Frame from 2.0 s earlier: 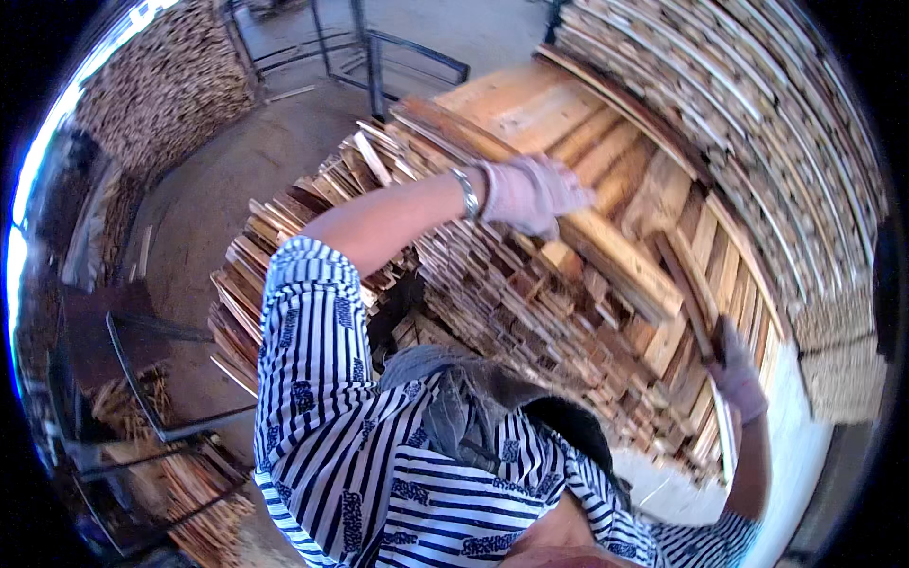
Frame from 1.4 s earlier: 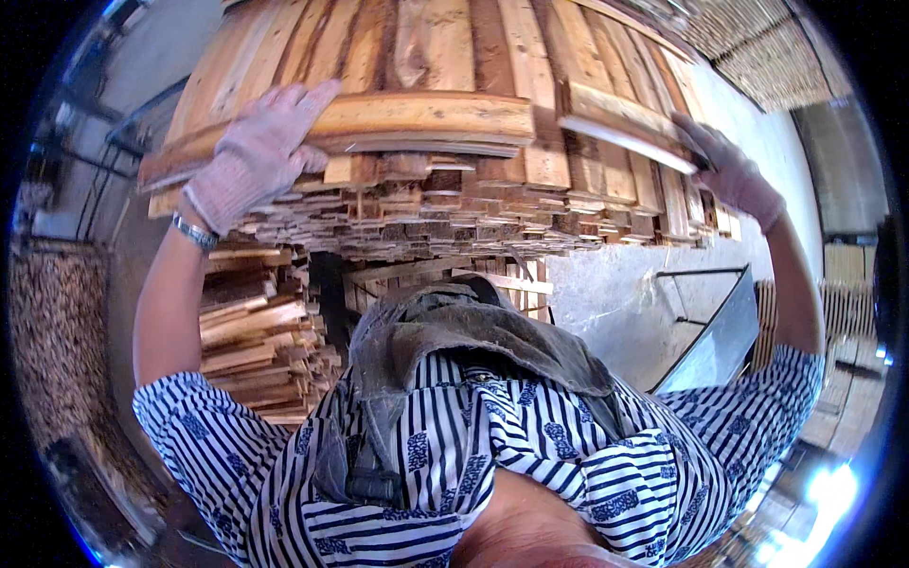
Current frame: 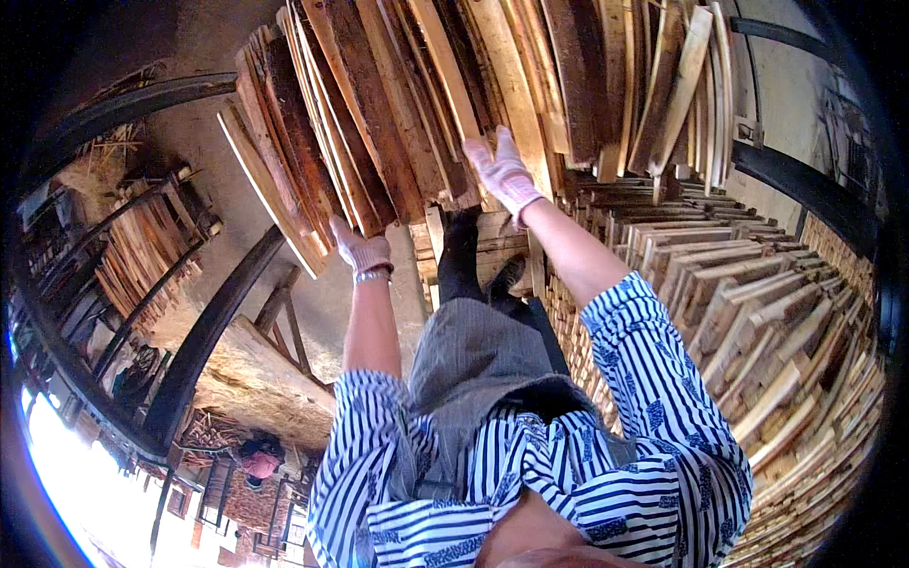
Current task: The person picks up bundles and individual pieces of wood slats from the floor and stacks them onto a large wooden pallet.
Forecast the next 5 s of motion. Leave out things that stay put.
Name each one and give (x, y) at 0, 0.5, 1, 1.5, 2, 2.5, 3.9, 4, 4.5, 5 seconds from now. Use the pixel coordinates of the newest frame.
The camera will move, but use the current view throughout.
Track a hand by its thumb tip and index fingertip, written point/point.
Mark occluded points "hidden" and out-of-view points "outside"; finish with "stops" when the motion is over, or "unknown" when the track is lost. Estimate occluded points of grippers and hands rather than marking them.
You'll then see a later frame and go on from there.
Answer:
bundle of wood slats: (398, 106) (388, 113) (403, 88) (428, 179) (444, 223) (499, 103) outside (703, 554) (697, 521) (697, 521)
brown and pale wood slat bunch: hidden hidden hidden hidden hidden hidden hidden (733, 522) (775, 471) (781, 444)
left hand: (341, 212)/(336, 212) (353, 218)/(352, 220) (381, 131)/(385, 127) (445, 242)/(422, 211) (427, 243)/(421, 226) (442, 158)/(469, 114) (758, 567)/(768, 539) (748, 546)/(758, 517) (783, 494)/(793, 463) (772, 470)/(808, 442)
right hand: (471, 137)/(494, 132) (445, 150)/(476, 143) (493, 122)/(495, 119) (520, 210)/(491, 208) (505, 219)/(483, 222) (588, 200)/(574, 128) outside/(755, 550) (729, 558)/(741, 528) (719, 510)/(722, 504) (720, 507)/(725, 509)

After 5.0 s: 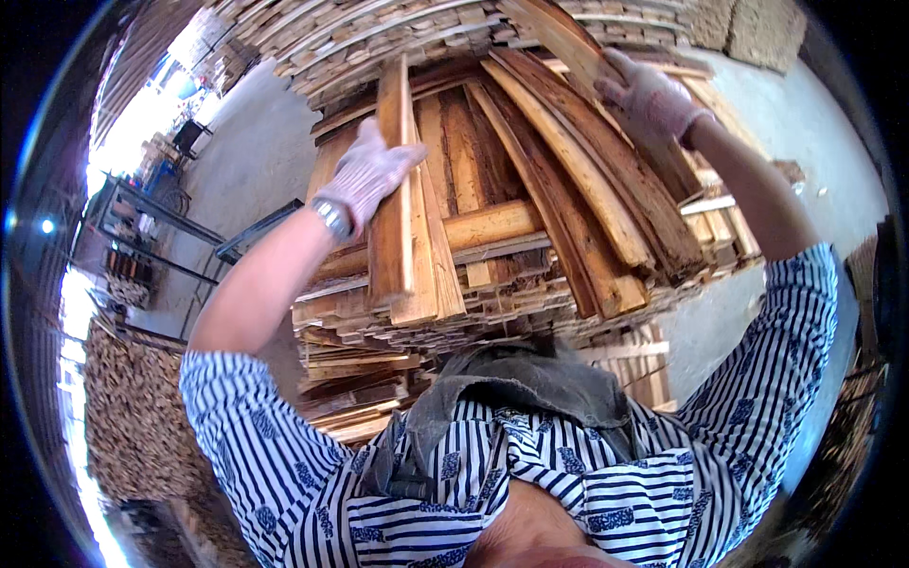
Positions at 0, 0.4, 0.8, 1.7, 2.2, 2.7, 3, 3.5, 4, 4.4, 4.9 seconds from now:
brown and pale wood slat bunch: (398, 192) (403, 186) (353, 194) (289, 203) (288, 206) (297, 185) (298, 195) (266, 213) (252, 218) (258, 215) (268, 205)
wide brown wood slat: (611, 85) (610, 90) (605, 86) (613, 81) (612, 80) (599, 62) (616, 70) stops
bark-edged golden wood slat: hidden hidden hidden hidden hidden hidden (609, 144) (556, 99) (326, 203) (317, 198) (289, 197)
left hand: (430, 151)/(378, 126) (436, 182)/(372, 157) (365, 200)/(332, 177) (314, 214)/(296, 214) (310, 218)/(291, 220) (309, 181)/(301, 191) (306, 177)/(312, 183) (312, 169)/(317, 168) (307, 176)/(316, 180) (305, 172)/(311, 165) (342, 178)/(311, 157)
right hand: (600, 81)/(610, 51) (595, 79)/(604, 50) (598, 79)/(602, 54) (619, 81)/(615, 50) (623, 82)/(618, 52) (574, 87)/(574, 41) (551, 134)/(554, 69) (555, 49)/(548, 25) (360, 178)/(359, 169) (334, 176)/(342, 163) (548, 144)/(535, 92)

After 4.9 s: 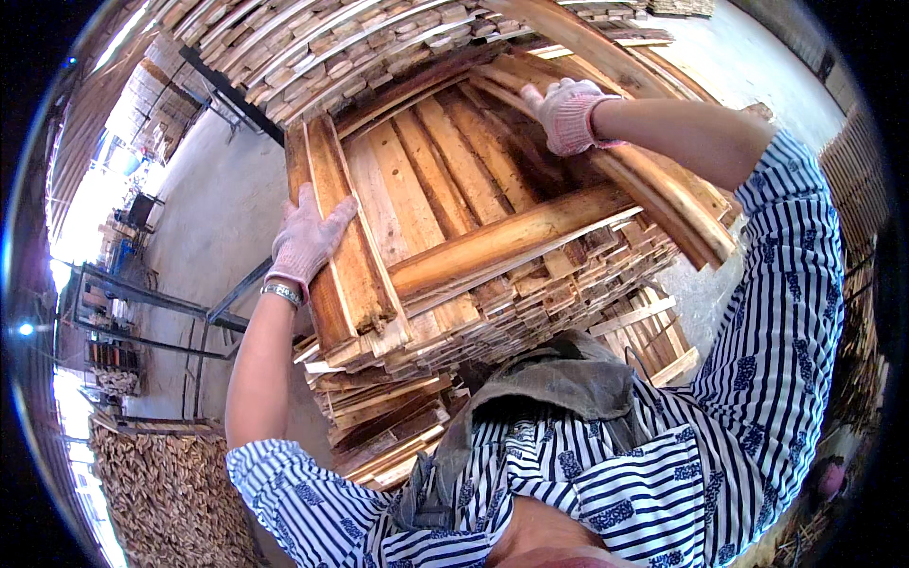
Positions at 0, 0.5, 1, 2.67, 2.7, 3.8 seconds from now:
orange-brown wood slat: (625, 163) (434, 208) (375, 225) stops
light yellow wood slat: hidden hidden (632, 141) (388, 207) (389, 208) (402, 205)
reddish-brown wood slat: hidden hidden hidden (625, 99) (625, 99) (556, 137)
left hand: (354, 204)/(309, 189) (343, 204)/(304, 189) (338, 206)/(303, 188) (297, 246)/(312, 250) (296, 239)/(300, 243) (346, 207)/(293, 199)
right hand: (560, 133)/(535, 85) (417, 163)/(402, 152) (523, 116)/(517, 74) (373, 196)/(395, 157) (389, 175)/(405, 136) (506, 115)/(505, 82)

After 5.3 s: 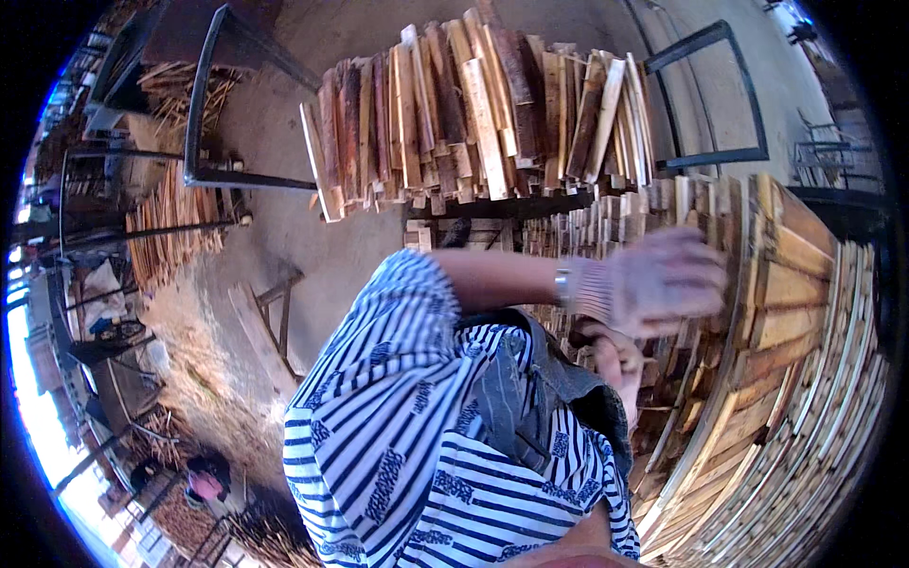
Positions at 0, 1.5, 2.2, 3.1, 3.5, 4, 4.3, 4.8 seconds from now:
bundle of wood slats: (412, 121) (418, 118) (411, 113) (422, 118) (432, 174) (466, 137) (558, 64) (791, 447)
dark red bark slat: hidden (380, 125) (382, 125) (400, 143) hidden hidden hidden hidden
left hand: (673, 321)/(706, 291) (388, 177)/(395, 178) (395, 164)/(400, 170) (430, 184)/(446, 194) (398, 210)/(417, 220) (440, 192)/(448, 190) (514, 135)/(508, 109) (832, 481)/(842, 411)
right hand: (598, 338)/(590, 323) (446, 119)/(470, 122) (438, 125)/(462, 115) (462, 143)/(482, 150) (462, 195)/(455, 207) (493, 171)/(496, 147) (600, 166)/(633, 114) (774, 529)/(799, 495)

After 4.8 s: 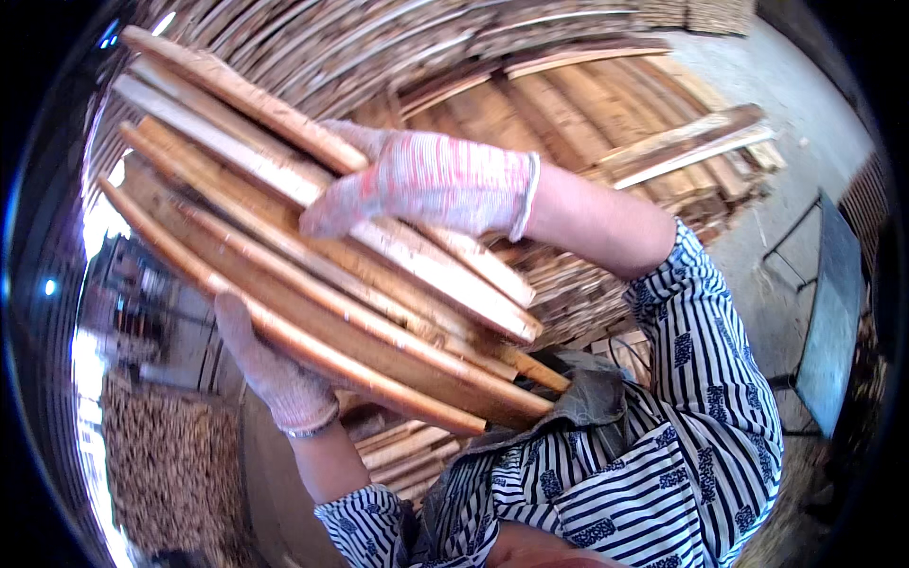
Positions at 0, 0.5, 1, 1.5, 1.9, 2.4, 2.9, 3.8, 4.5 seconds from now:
bundle of wood slats: (327, 248) (512, 235) (565, 207) (553, 207) (543, 203) (543, 203) (543, 203) (521, 221) (469, 233)
dark red bark slat: hidden (469, 228) (386, 231) (361, 248) (358, 249) (364, 265) (356, 263) stops
pale wood slat: hidden (490, 110) (517, 96) (513, 98) (536, 91) (428, 222) (398, 237) (382, 244) (382, 244)
left hand: (222, 301)/(244, 259) (475, 151)/(487, 151) (406, 181)/(389, 181) (394, 199)/(351, 168) (376, 207)/(348, 181) (376, 206)/(356, 180) (349, 214)/(340, 198) stops
right hand: (333, 240)/(308, 215) (528, 144)/(554, 116) (551, 129)/(563, 92) (551, 127)/(556, 88) (531, 107)/(543, 86) (383, 201)/(391, 168) (375, 212)/(381, 184) (535, 173)/(515, 132) (428, 186)/(457, 158)

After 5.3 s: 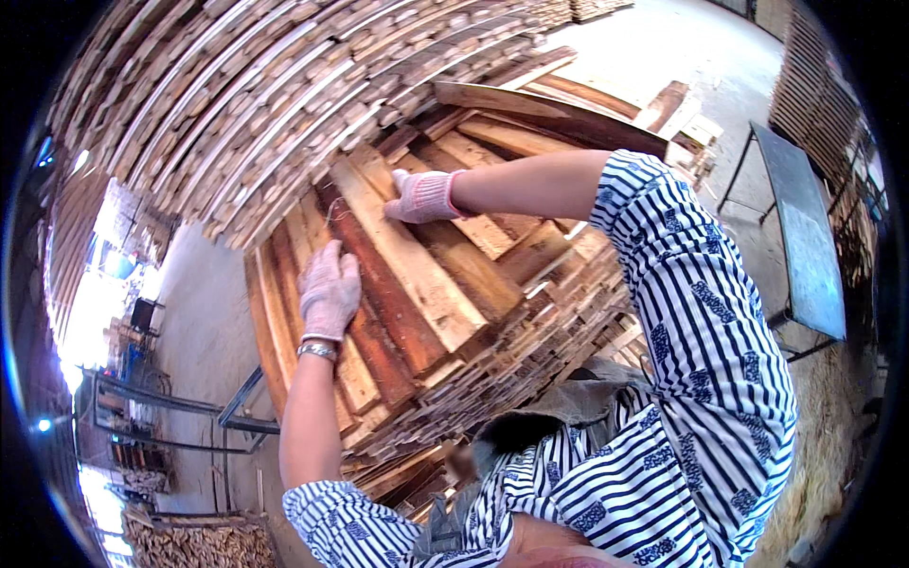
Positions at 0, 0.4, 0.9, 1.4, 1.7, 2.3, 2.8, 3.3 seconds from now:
bundle of wood slats: (561, 125) (561, 125) (561, 125) (585, 143) (598, 154) (620, 173) (510, 179) (489, 180)
dark bark slat with pale tip: (561, 114) (562, 116) (533, 98) (457, 199) (455, 200) (464, 203) stops
right hand: (389, 205)/(402, 178) (546, 133)/(541, 95) (496, 109)/(498, 76) (431, 195)/(434, 175) (424, 186)/(428, 166) (544, 155)/(537, 125) (441, 155)/(447, 145) (421, 155)/(420, 152)

